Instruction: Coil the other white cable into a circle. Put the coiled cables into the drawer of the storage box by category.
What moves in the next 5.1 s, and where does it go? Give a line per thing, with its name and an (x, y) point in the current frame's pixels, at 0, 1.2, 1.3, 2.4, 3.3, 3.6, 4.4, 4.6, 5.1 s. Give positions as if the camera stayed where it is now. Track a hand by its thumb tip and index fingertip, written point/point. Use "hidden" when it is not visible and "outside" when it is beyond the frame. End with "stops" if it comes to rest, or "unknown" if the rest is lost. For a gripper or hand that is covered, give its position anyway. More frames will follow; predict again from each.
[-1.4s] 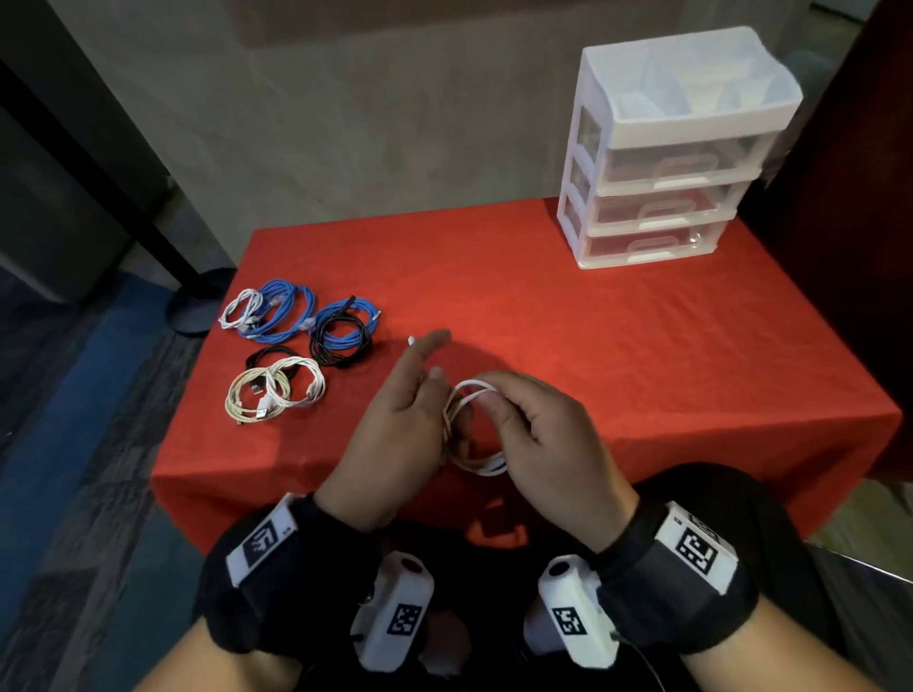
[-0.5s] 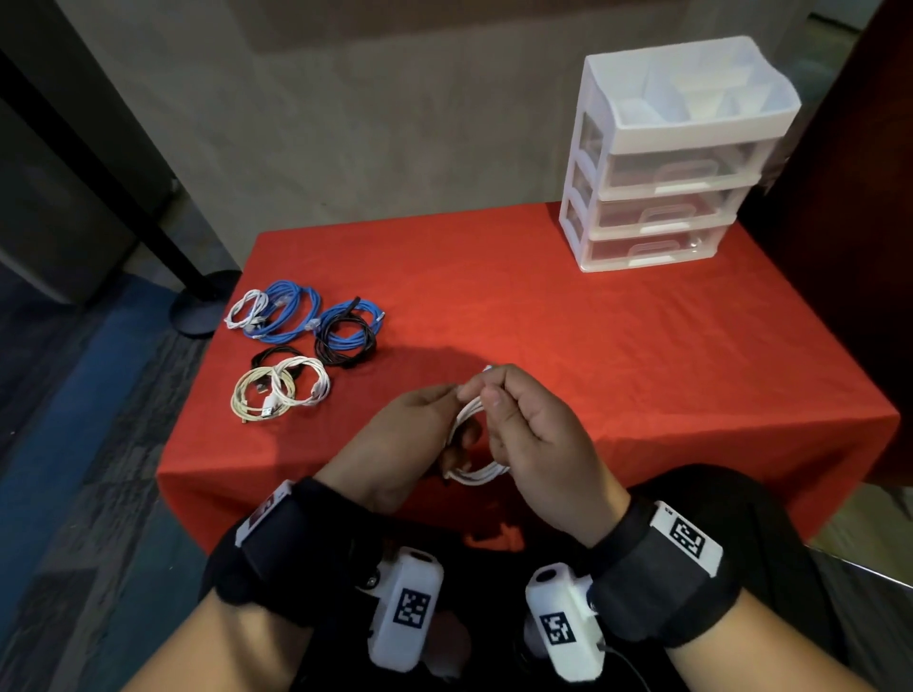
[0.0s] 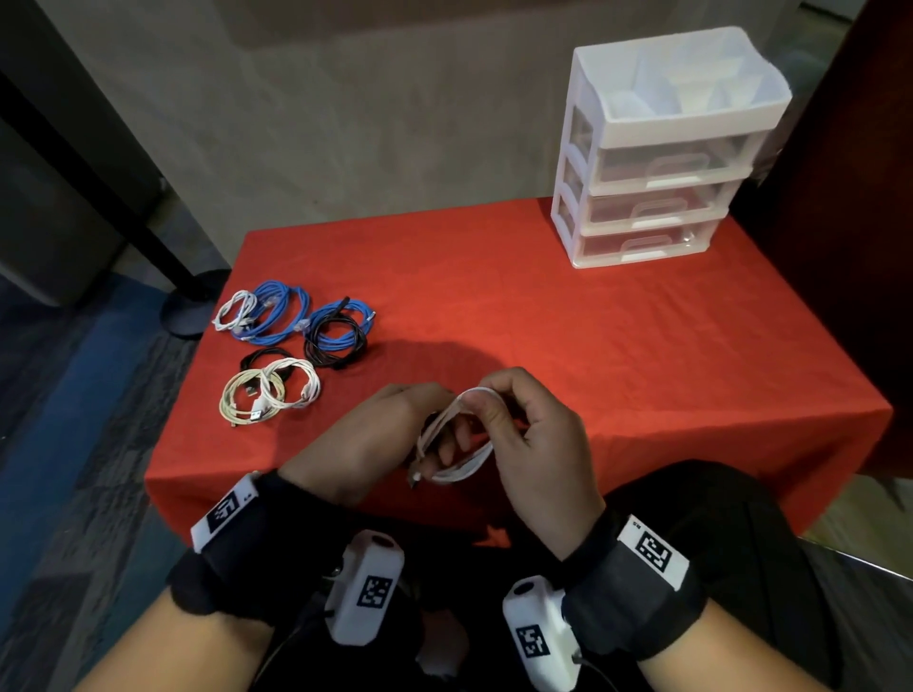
white cable: (456, 435) (471, 403) (478, 416) (449, 399) (342, 368) (341, 379) hidden hidden hidden
clear plastic drawer: (645, 243) (645, 243) (645, 243) (645, 243) (645, 243) (645, 243) (652, 242) (661, 246) (658, 276)
left hand: (447, 396)/(462, 432) (452, 367)/(458, 396) (463, 387)/(461, 410) (419, 355)/(427, 388) (318, 348)/(309, 356) (325, 323)/(317, 329) (622, 182)/(631, 129) (626, 181)/(637, 128) (585, 217)/(591, 195)
right hand: (471, 392)/(472, 405) (483, 351)/(483, 357) (483, 360)/(479, 367) (447, 352)/(444, 391) (436, 381)/(429, 396) (506, 352)/(495, 368) (676, 200)/(652, 218) (690, 213)/(667, 239) (691, 307)/(676, 312)

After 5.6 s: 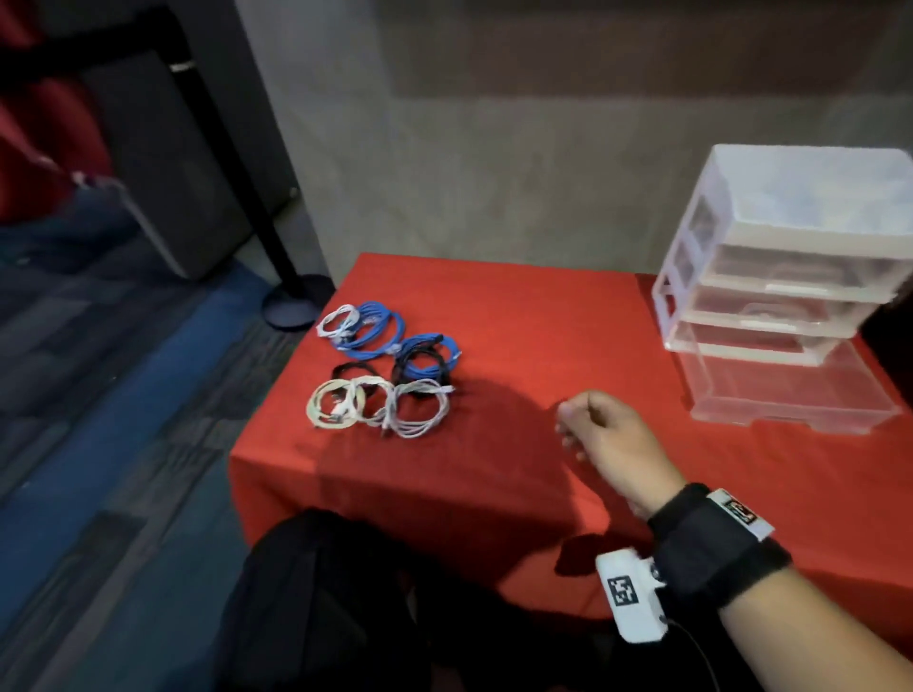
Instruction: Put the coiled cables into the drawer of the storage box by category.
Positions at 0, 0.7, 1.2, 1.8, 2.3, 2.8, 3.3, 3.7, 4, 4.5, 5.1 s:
white cable: (417, 408) hidden hidden hidden (725, 355) stops
white coiled cable: (369, 401) (369, 401) (369, 401) (369, 401) hidden hidden hidden hidden hidden hidden (776, 359)

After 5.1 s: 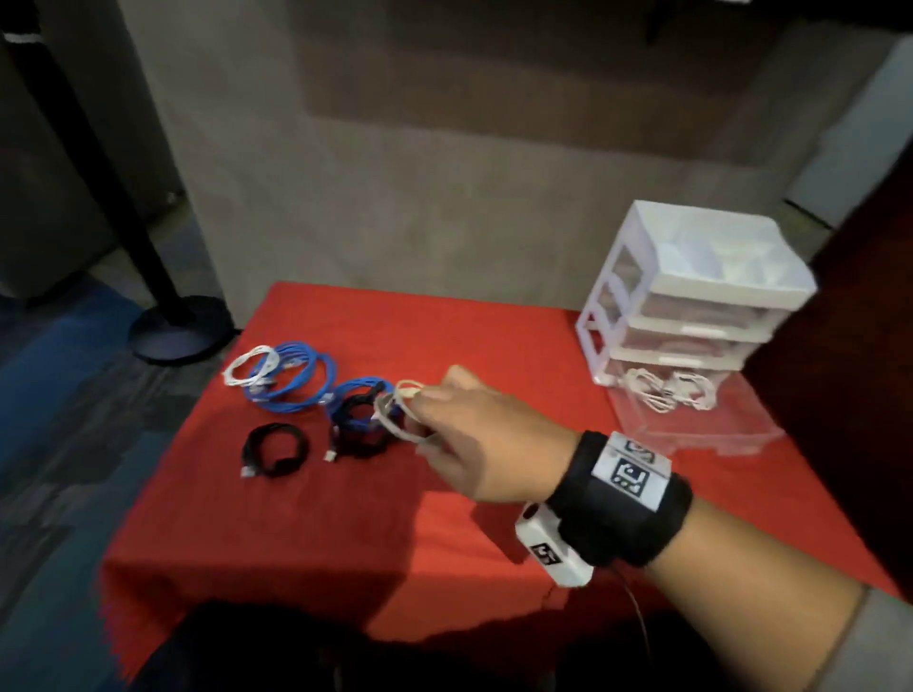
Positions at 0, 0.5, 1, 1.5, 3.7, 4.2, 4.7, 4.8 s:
clear plastic drawer: (693, 414) (693, 414) (693, 414) (693, 414) hidden (653, 415) stops

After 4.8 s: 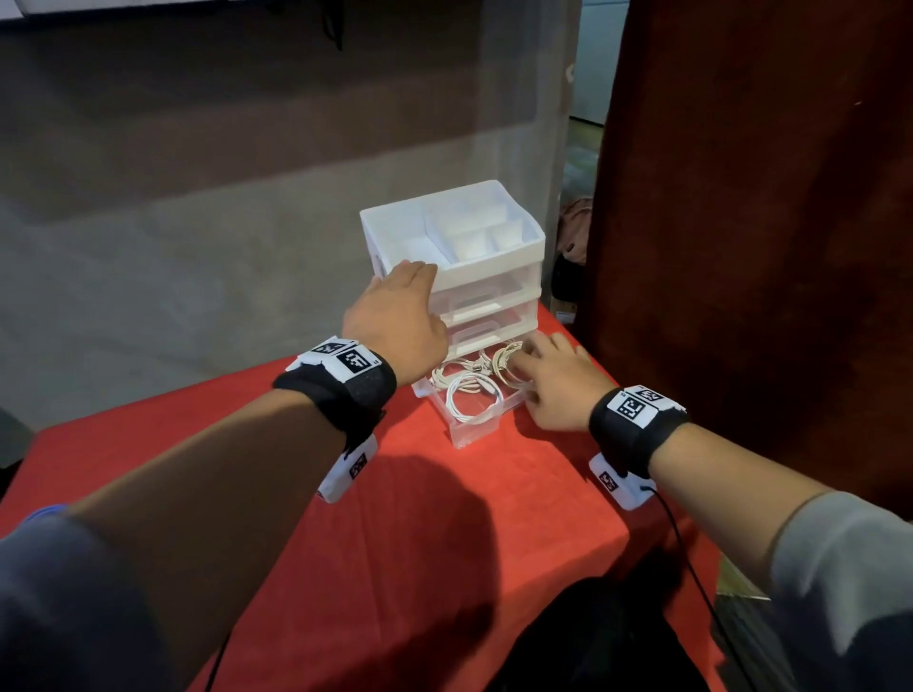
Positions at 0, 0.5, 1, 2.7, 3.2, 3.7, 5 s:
large black coiled cable: (151, 572) (151, 572) (151, 572) (151, 572) hidden hidden (447, 355)
clear plastic drawer: (489, 392) (486, 389) (466, 375) (470, 368) stops
right hand: (533, 399)/(513, 376) (515, 385)/(488, 375) (503, 352)/(513, 346) unknown

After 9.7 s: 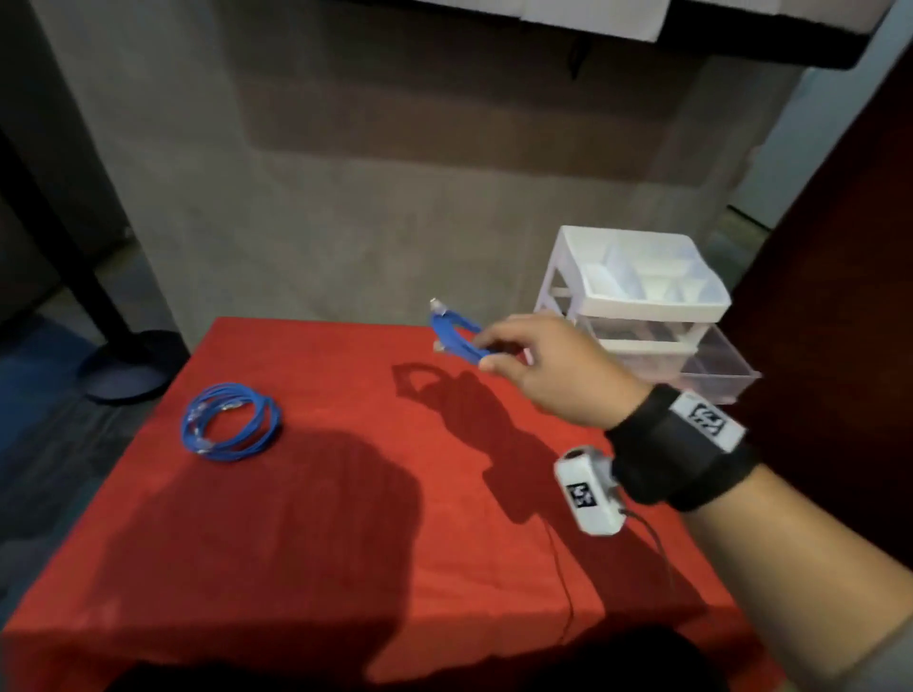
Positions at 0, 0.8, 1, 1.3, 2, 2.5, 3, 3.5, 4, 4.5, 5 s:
blue coiled network cable: (227, 419) (227, 419) (227, 419) hidden hidden hidden hidden (670, 348) stops

